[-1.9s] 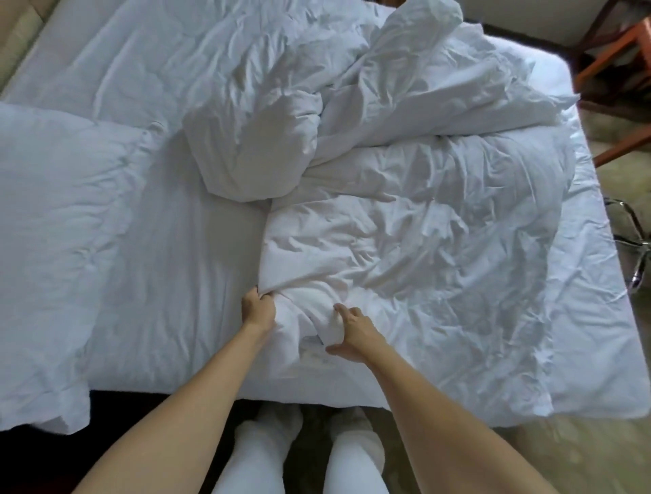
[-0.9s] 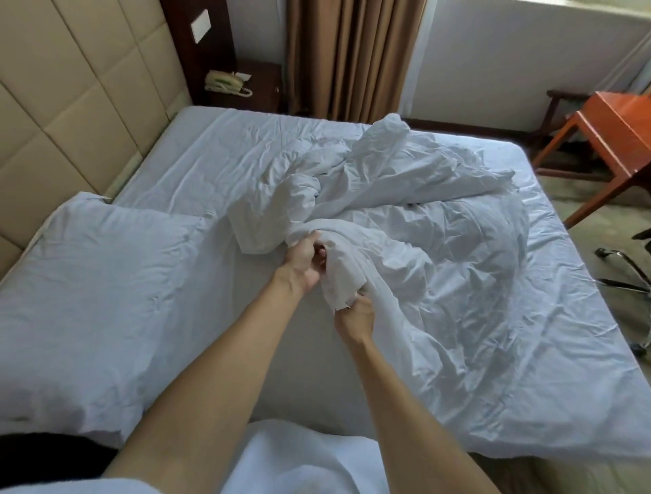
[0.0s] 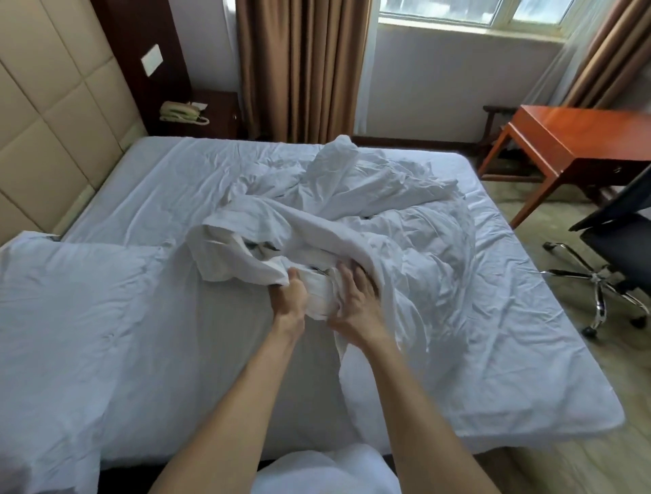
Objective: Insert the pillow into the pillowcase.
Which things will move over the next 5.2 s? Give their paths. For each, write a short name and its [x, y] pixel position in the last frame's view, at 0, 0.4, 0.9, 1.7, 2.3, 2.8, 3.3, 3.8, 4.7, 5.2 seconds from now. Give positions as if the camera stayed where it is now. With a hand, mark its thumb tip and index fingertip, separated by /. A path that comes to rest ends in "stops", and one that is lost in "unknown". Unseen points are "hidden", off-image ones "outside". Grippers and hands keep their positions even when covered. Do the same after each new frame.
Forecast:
white duvet: [351, 244] [347, 242] [349, 244] [355, 255] [352, 257] [351, 251] [352, 255] [316, 262] [75, 256] [92, 235]
left hand: [291, 268]/[280, 262] [280, 266]/[278, 271] [351, 286]/[340, 285] [336, 245]/[344, 244] [309, 238]/[313, 242] [312, 249]/[327, 260] [261, 280]/[269, 279] [170, 272]/[200, 271] outside outside
right hand: [328, 315]/[343, 264] [399, 271]/[396, 275] [332, 224]/[328, 232] [383, 266]/[365, 274] [354, 233]/[349, 246] [339, 251]/[341, 245] [344, 241]/[328, 250] [288, 223]/[299, 222] outside outside

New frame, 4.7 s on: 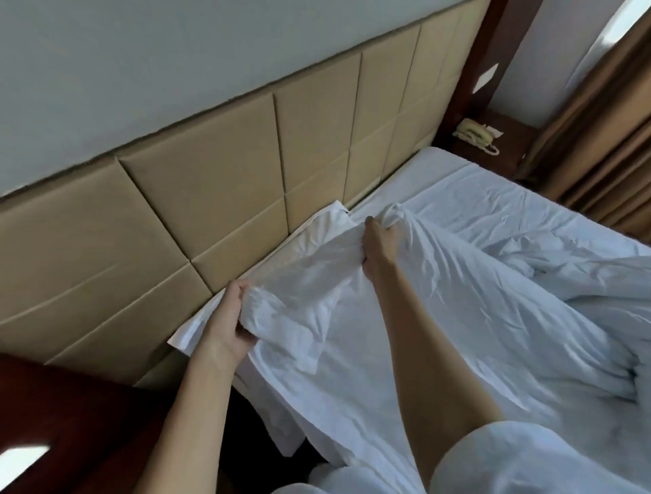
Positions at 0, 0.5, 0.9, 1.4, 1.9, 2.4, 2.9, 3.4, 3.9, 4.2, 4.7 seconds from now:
white duvet: [478, 336] [478, 306] [488, 318] [472, 321] [351, 285] [370, 286] [421, 302] [449, 316] [460, 312] [469, 301] [462, 308]
left hand: [254, 280]/[273, 287] [313, 262]/[302, 261] [298, 251]/[296, 266] [262, 247]/[261, 266] [125, 256]/[130, 279] [180, 294]/[181, 292] [307, 287]/[299, 291] [335, 288]/[331, 302] [356, 238]/[363, 248] [434, 274]/[416, 277] [421, 230]/[415, 233]
right hand: [368, 223]/[366, 224] [354, 223]/[359, 231] [395, 254]/[416, 244] [392, 242]/[398, 251] [263, 200]/[270, 209] [256, 251]/[265, 236] [339, 276]/[340, 271] [355, 326]/[361, 290] [398, 265]/[402, 285] [403, 213]/[410, 235] [436, 254]/[448, 243]

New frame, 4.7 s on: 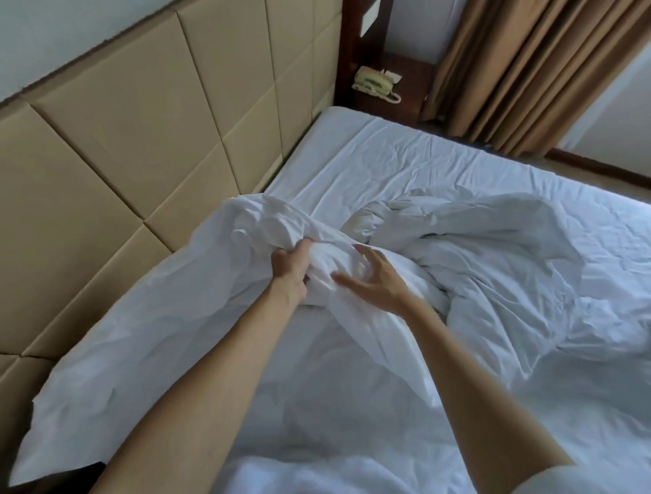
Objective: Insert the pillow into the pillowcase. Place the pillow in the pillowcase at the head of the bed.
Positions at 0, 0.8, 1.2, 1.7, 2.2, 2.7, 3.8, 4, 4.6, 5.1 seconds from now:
white duvet: [376, 326] [376, 289] [342, 224] [360, 277] [360, 277] [335, 280] [363, 290] [373, 296] [382, 318] [358, 350]
left hand: [316, 241]/[311, 245] [286, 169]/[295, 170] [246, 119]/[261, 123] [252, 157]/[256, 158] [179, 272]/[188, 275] [113, 446]/[115, 450] [80, 443]/[120, 422] [69, 434]/[96, 433] outside outside
right hand: [333, 274]/[352, 246] [401, 207]/[400, 205] [355, 126]/[350, 123] [307, 119]/[311, 107] [247, 261]/[244, 265] [185, 408]/[197, 389] [169, 462]/[179, 459] [160, 477]/[160, 469] outside outside

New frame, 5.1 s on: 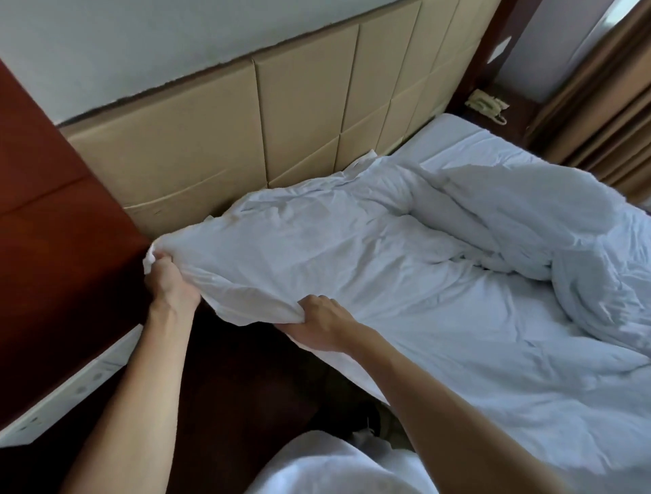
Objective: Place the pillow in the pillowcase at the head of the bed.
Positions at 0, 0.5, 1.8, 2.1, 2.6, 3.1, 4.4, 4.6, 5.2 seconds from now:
white duvet: [453, 285] [451, 302] [462, 301] [462, 301] [462, 301] [452, 286] [446, 202] [424, 276] [424, 276]
left hand: [173, 254]/[187, 245] [242, 324]/[240, 323] [465, 309]/[471, 314] [461, 270]/[468, 275] [443, 196]/[447, 200] [459, 187]/[458, 190] [402, 131]/[393, 122] [409, 159]/[403, 148] [410, 194]/[403, 190]
right hand: [278, 320]/[305, 330] [315, 366]/[324, 356] [560, 329]/[555, 333] [536, 289]/[533, 291] [506, 213]/[511, 202] [516, 200]/[518, 208] [493, 81]/[507, 81] [469, 129]/[479, 117] [454, 198]/[453, 195]

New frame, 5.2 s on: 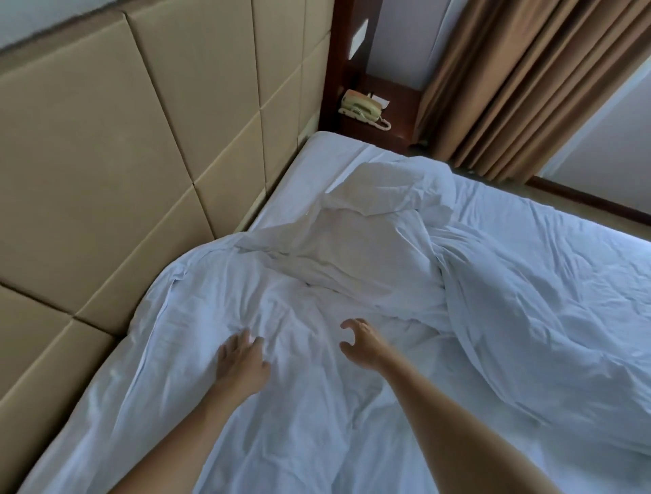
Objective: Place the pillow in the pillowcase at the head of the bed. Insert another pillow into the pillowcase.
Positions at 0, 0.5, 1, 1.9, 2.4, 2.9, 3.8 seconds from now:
white duvet: [361, 326] [361, 326] [361, 326] [361, 326] outside outside outside
left hand: [268, 357]/[259, 340] outside outside outside outside outside outside
right hand: [342, 339]/[342, 322] outside outside outside outside outside outside

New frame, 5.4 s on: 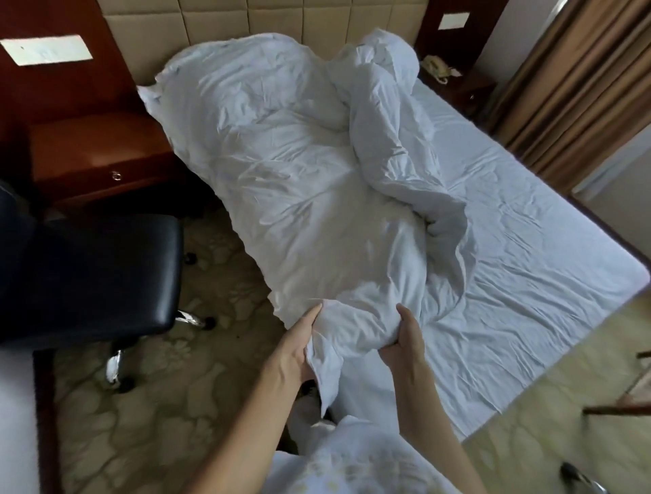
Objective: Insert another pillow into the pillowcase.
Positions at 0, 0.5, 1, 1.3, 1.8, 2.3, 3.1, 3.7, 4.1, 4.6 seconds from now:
white duvet: [325, 188] [346, 212] [384, 261] [396, 311] [329, 215] [329, 215] [329, 215] [334, 235] [355, 224] [374, 210]
right hand: [391, 301]/[374, 296] [410, 338]/[396, 341] [476, 421]/[457, 421] outside outside outside [603, 335]/[594, 339] [517, 270]/[514, 277] [512, 272]/[510, 273] [550, 278]/[543, 284]

